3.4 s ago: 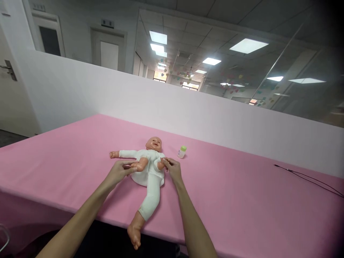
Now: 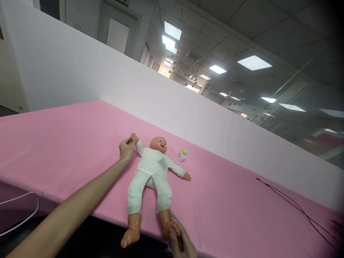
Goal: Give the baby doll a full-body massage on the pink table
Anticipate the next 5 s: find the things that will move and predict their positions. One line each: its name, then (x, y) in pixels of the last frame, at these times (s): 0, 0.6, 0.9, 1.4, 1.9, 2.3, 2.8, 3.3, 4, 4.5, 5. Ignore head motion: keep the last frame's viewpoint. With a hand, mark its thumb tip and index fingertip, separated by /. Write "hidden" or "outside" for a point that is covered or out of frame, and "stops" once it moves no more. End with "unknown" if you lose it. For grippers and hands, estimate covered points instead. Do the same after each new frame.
left hand: (136, 138)/(135, 143) (145, 144)/(143, 147) (128, 137)/(129, 144) (151, 153)/(148, 154) unknown
right hand: (170, 228)/(168, 216) (168, 191)/(167, 180) unknown

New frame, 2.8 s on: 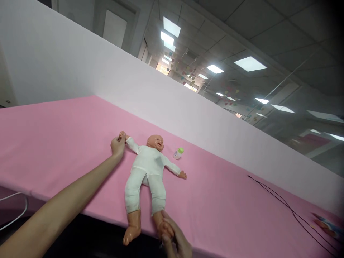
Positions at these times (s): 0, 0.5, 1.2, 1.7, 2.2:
left hand: (126, 133)/(126, 141) (147, 152)/(145, 152) (131, 134)/(130, 140) (146, 152)/(144, 152) (127, 134)/(125, 142)
right hand: (165, 229)/(162, 215) (158, 176)/(156, 168) (170, 220)/(166, 209) (162, 177)/(160, 170) (170, 226)/(167, 214)

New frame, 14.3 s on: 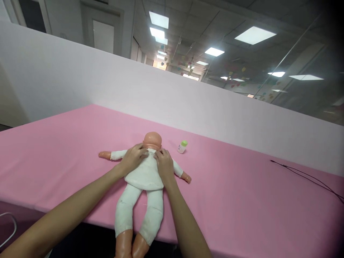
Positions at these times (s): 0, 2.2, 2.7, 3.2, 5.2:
left hand: (146, 153)/(147, 155) (144, 180)/(141, 177) (147, 155)/(150, 154) (147, 155)/(146, 156) (145, 172)/(143, 175)
right hand: (156, 155)/(153, 156) (146, 179)/(145, 180) (156, 155)/(154, 155) (156, 156)/(153, 158) (149, 170)/(154, 178)

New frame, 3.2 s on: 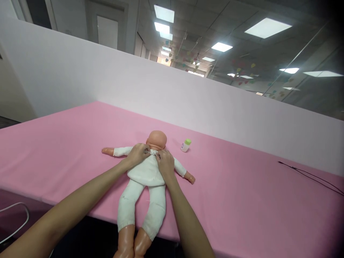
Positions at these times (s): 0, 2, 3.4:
left hand: (150, 153)/(149, 154) (148, 170)/(145, 173) (149, 151)/(150, 154)
right hand: (159, 154)/(156, 157) (152, 168)/(156, 176) (160, 155)/(155, 156)

